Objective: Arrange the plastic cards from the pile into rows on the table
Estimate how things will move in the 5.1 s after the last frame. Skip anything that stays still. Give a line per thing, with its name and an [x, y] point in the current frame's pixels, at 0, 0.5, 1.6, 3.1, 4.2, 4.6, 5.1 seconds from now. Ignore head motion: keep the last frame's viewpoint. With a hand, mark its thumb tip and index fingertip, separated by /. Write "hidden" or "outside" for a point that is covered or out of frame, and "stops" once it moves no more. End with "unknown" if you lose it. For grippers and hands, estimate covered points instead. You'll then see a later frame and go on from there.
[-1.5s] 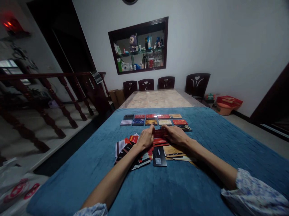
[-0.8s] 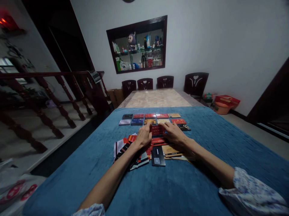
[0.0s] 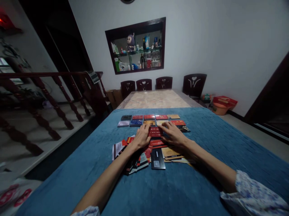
red card with white lettering: [154, 131] [153, 132] [139, 118] [138, 117] stops
left hand: [149, 137]/[152, 129] [146, 136]/[150, 130] [133, 120]/[136, 117] [133, 120]/[135, 120] [134, 119]/[137, 116] [133, 123]/[136, 121] [129, 133]/[133, 130]
right hand: [162, 136]/[157, 127] [159, 136]/[156, 129] [143, 120]/[144, 118] [142, 120]/[142, 118] [144, 118]/[141, 116] [143, 122]/[141, 121] [139, 129]/[138, 130]

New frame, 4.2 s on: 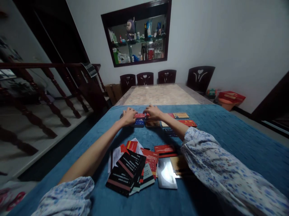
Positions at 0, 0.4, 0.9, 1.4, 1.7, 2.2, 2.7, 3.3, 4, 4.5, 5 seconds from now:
black card: [131, 163] [131, 163] [131, 163] [131, 163] [131, 162] [131, 160] [133, 155] [133, 153] [133, 145] [132, 143] [133, 142]
left hand: [135, 118]/[138, 115] [133, 124]/[137, 120] [128, 136]/[133, 131] [125, 153]/[129, 149] [121, 167]/[127, 163] [125, 166]/[131, 157] [128, 157]/[133, 150] [130, 154]/[134, 151] [123, 145]/[130, 141] [123, 145]/[129, 140] [123, 147]/[130, 137]
right hand: [146, 117]/[143, 114] [146, 122]/[143, 121] [141, 132]/[139, 132] [135, 150]/[134, 150] [133, 164]/[131, 161] [136, 163]/[135, 157] [137, 161]/[135, 151] [136, 158]/[137, 152] [139, 140]/[137, 140] [140, 141]/[136, 137] [142, 145]/[135, 136]

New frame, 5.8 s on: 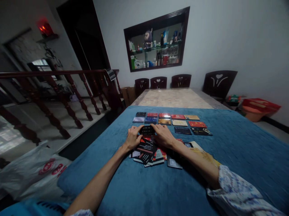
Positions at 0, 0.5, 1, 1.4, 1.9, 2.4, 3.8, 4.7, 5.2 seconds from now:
black card: [147, 130] [147, 131] [147, 132] [146, 131] [143, 123] [141, 117] [142, 114] stops
left hand: [140, 136]/[144, 126] [140, 136]/[144, 127] [140, 136]/[145, 128] [139, 135]/[145, 128] [136, 127]/[142, 121] [135, 121]/[140, 116] [137, 116]/[140, 115] [136, 116]/[141, 113] [136, 114]/[139, 111]
right hand: [154, 135]/[150, 125] [153, 136]/[150, 126] [153, 138]/[151, 128] [151, 136]/[150, 128] [148, 128]/[147, 121] [145, 122]/[145, 117] [144, 116]/[145, 113] [145, 117]/[145, 113] [146, 113]/[147, 112]

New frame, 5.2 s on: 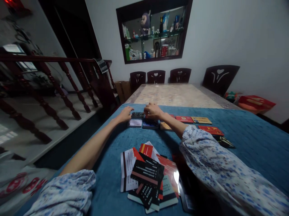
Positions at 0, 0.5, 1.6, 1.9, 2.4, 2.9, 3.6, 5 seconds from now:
pale lavender card: [128, 169] [128, 169] [128, 169] [128, 169] [127, 167] [125, 155] [124, 147] [128, 142]
left hand: [131, 115]/[134, 111] [133, 120]/[134, 121] [131, 157]/[132, 147] [128, 151]/[131, 144] [128, 170]/[134, 153] [125, 156]/[125, 145] [121, 148]/[123, 142] [122, 142]/[123, 144]
right hand: [144, 114]/[145, 113] [146, 117]/[146, 119] [133, 138]/[133, 140] [133, 143]/[134, 145] [134, 145]/[134, 146] [131, 150]/[131, 149] [130, 152]/[129, 149] [133, 141]/[132, 141]

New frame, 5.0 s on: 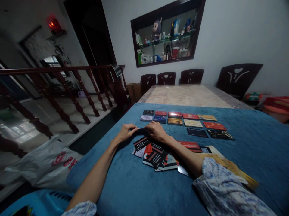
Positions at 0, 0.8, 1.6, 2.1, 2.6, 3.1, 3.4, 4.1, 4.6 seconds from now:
pale lavender card: [142, 130] [140, 129] [143, 125] [144, 122] [144, 118] [145, 116] [146, 116] [146, 116] [149, 117]
left hand: [137, 129]/[138, 131] [135, 131]/[138, 128] [139, 130]/[142, 122] [139, 128]/[143, 121] [139, 122]/[143, 118] [141, 120]/[144, 117] [142, 120]/[144, 118] [141, 120]/[145, 119] [141, 119]/[145, 115]
right hand: [146, 130]/[145, 131] [149, 131]/[144, 126] [149, 128]/[146, 121] [149, 127]/[148, 122] [149, 123]/[149, 118] [150, 121]/[150, 117] [152, 120]/[151, 118] [150, 120]/[150, 117] [153, 117]/[152, 112]

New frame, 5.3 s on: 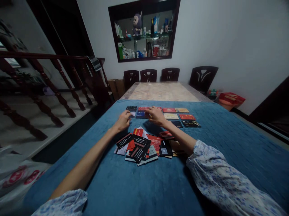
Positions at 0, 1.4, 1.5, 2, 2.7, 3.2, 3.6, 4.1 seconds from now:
red card with black stripe: [166, 134] [171, 135] [170, 135] [172, 135] [172, 134] [170, 129] [169, 128] [167, 126]
left hand: [130, 119]/[134, 117] [165, 138]/[162, 137] [165, 139]/[162, 138] [165, 138]/[163, 139] [165, 135]/[166, 137] [158, 127]/[163, 125] [156, 128]/[161, 125] [155, 129]/[161, 124]
right hand: [147, 115]/[146, 115] [174, 132]/[170, 130] [174, 135]/[170, 131] [173, 137]/[169, 134] [174, 133]/[171, 134] [173, 124]/[169, 125] [173, 128]/[168, 124] [172, 129]/[166, 122]

